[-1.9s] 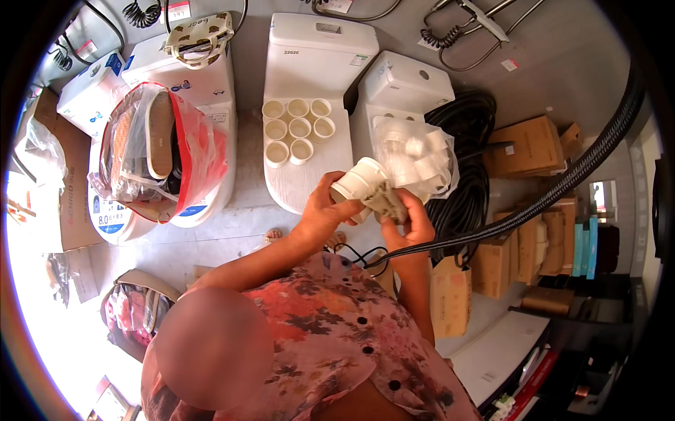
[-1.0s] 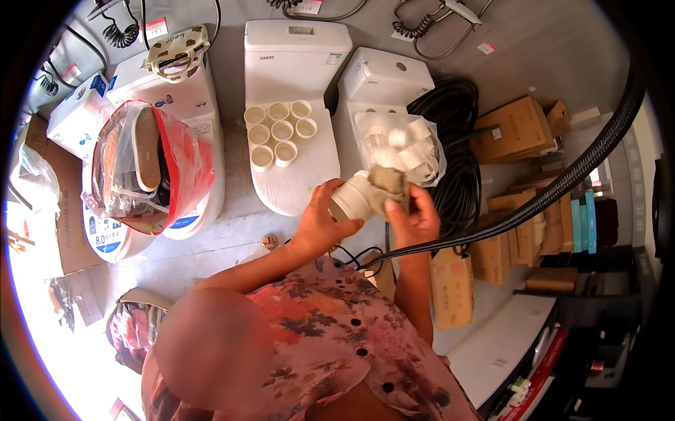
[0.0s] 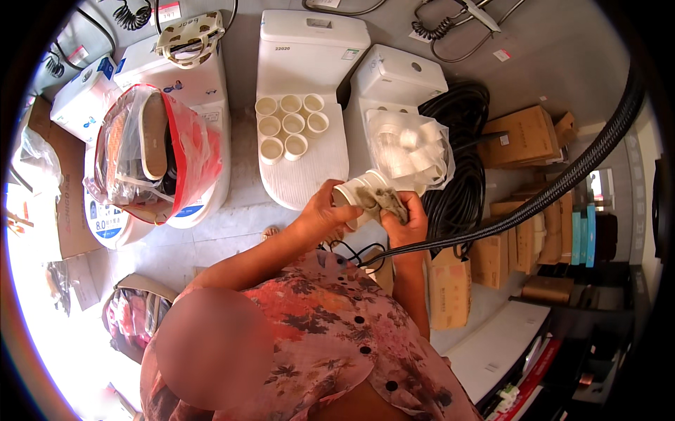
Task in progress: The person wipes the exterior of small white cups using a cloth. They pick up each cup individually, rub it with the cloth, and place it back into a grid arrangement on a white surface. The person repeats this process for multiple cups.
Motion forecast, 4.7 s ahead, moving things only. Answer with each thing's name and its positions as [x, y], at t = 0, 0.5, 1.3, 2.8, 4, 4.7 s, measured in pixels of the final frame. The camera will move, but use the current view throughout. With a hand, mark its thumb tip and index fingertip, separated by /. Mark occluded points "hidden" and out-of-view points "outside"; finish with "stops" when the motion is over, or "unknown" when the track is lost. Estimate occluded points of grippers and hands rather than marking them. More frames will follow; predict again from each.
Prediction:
crumpled grey-brown cloth: [384, 202] [376, 199] [397, 209] [403, 202] [410, 200] [430, 208]
small white plastic cup: [360, 197] [358, 190] [373, 216] [379, 203] [395, 213] [407, 201]
left hand: [359, 209]/[352, 188] [356, 219]/[341, 174] [368, 207]/[374, 207] [385, 214]/[363, 193] [401, 226]/[378, 199] [411, 224]/[397, 192]
right hand: [384, 209]/[390, 194] [374, 205]/[384, 190] [397, 216]/[402, 210] [403, 207]/[405, 198] [412, 206]/[412, 197] [428, 215]/[434, 205]

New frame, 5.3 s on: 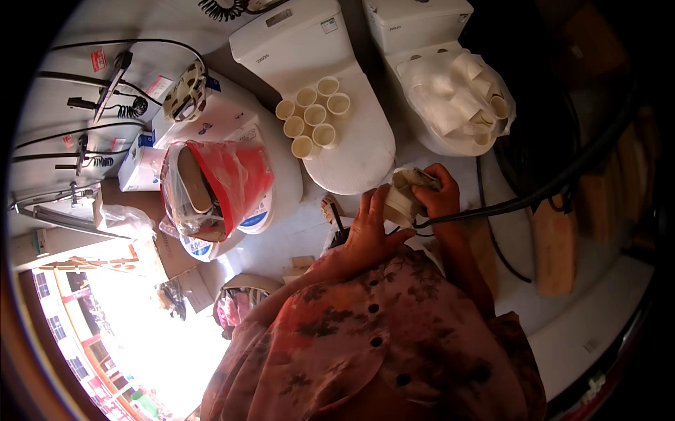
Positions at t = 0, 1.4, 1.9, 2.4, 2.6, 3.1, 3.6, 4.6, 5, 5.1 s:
crumpled grey-brown cloth: [416, 181] [409, 192] [383, 146] [327, 87] [329, 96] [350, 108] [336, 105] [323, 111] [334, 107] [339, 105]
small white plastic cup: [400, 203] [392, 192] [365, 146] [306, 95] [306, 97] [322, 112] [316, 109] [311, 122] [303, 124] [309, 123]
left hand: [409, 230]/[386, 183] [403, 216]/[382, 188] [379, 173]/[349, 129] [302, 113]/[301, 91] [303, 116]/[304, 94] [341, 142]/[310, 116] [345, 142]/[296, 110] [337, 149]/[287, 118] [311, 143]/[293, 117] [296, 133]/[305, 116]
right hand: [416, 188]/[420, 175] [410, 200]/[415, 185] [382, 151]/[390, 137] [326, 95]/[334, 80] [328, 107]/[336, 86] [345, 120]/[357, 102] [330, 115]/[342, 99] [313, 122]/[328, 105] [327, 109]/[337, 99] [331, 109]/[341, 99]

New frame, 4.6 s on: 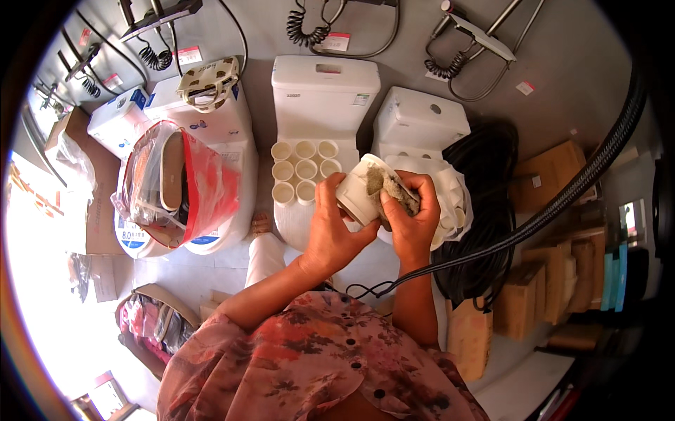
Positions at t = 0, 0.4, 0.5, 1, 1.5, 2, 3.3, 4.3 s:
crumpled grey-brown cloth: [392, 189] [393, 188] [396, 188] [380, 192] [387, 187] [403, 180] [385, 174] [400, 178]
small white plastic cup: [365, 189] [357, 187] [360, 188] [362, 180] [363, 183] [367, 186] [364, 166] [360, 177]
left hand: [374, 218]/[347, 176] [363, 207]/[344, 175] [357, 193]/[350, 179] [368, 206]/[342, 167] [372, 207]/[348, 170] [379, 212]/[346, 163] [373, 188]/[345, 157] [364, 196]/[344, 167]
right hand: [383, 194]/[397, 187] [387, 187]/[397, 183] [389, 188]/[400, 185] [378, 196]/[387, 184] [380, 191]/[391, 179] [395, 181]/[407, 170] [379, 179]/[388, 168] [392, 174]/[402, 164]

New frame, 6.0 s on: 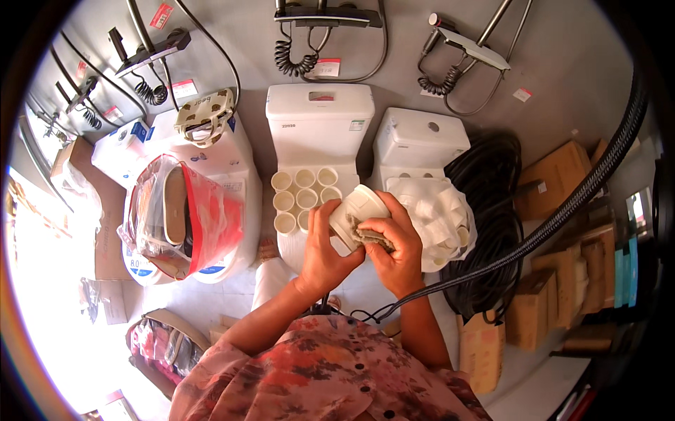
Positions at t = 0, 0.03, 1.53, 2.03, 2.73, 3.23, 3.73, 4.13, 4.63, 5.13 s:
crumpled grey-brown cloth: [371, 235] [375, 231] [423, 213] [431, 204] [434, 196] [435, 194] [403, 207] [413, 211] [382, 240] [367, 238]
small white plastic cup: [358, 216] [359, 215] [364, 212] [369, 214] [375, 207] [372, 213] [362, 211] [365, 214] [354, 243] [361, 251]
left hand: [360, 245]/[340, 201] [361, 244]/[343, 201] [369, 240]/[349, 200] [373, 244]/[357, 196] [375, 236]/[361, 186] [368, 220]/[365, 205] [365, 237]/[346, 193] [368, 239]/[351, 192] [347, 266]/[330, 228] [295, 278]/[284, 270]
right hand: [372, 237]/[369, 221] [375, 235]/[374, 219] [382, 231]/[382, 216] [389, 217]/[393, 209] [384, 233]/[383, 218] [396, 220]/[400, 207] [374, 234]/[374, 220] [393, 211]/[394, 202] [370, 242]/[373, 232] [366, 254]/[367, 245]

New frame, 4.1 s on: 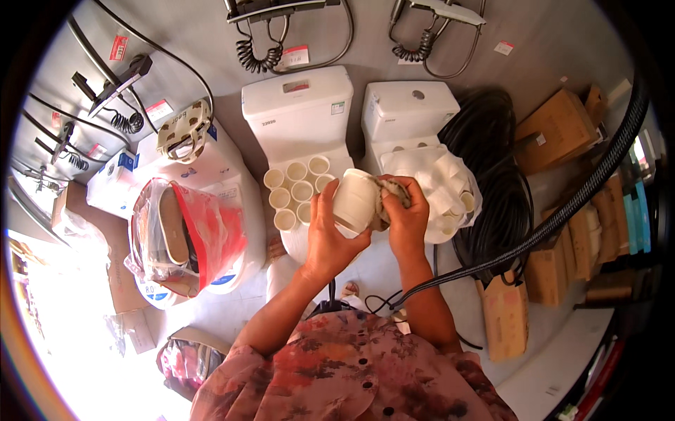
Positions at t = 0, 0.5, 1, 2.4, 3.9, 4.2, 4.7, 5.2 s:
crumpled grey-brown cloth: [391, 197] [373, 226] [370, 235] [342, 169] [342, 213] stops
small white plastic cup: [355, 200] [353, 231] [365, 235] [341, 161] stops
small white plastic cup: [325, 183] [325, 183] [325, 183] [325, 183] [325, 183] [325, 183] [326, 185] [352, 184]
left hand: [364, 226]/[337, 180] [350, 255]/[327, 219] [304, 273]/[293, 267] [317, 262]/[301, 253] [281, 254]/[284, 262] stops
right hand: [385, 193]/[384, 183] [369, 227]/[370, 216] [371, 238]/[370, 228] [347, 172]/[342, 165] [346, 212]/[350, 206] [358, 202]/[365, 197] [332, 201]/[333, 191] [352, 195]/[353, 191]

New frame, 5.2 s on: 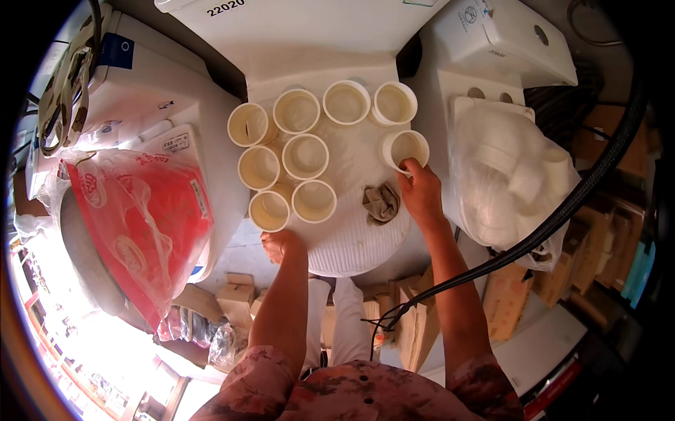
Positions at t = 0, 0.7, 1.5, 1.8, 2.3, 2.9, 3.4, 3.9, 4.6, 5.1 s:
small white plastic cup: [296, 112] [296, 112] [294, 111] [299, 109] [280, 112] stops
right hand: [401, 172]/[404, 164] [351, 131]/[349, 120] [325, 126]/[318, 127] [331, 124]/[324, 124] [285, 123]/[272, 123] [289, 123]/[273, 118] [288, 118]/[269, 114] [334, 177]/[320, 165] [336, 191]/[339, 178] [334, 195]/[340, 186]

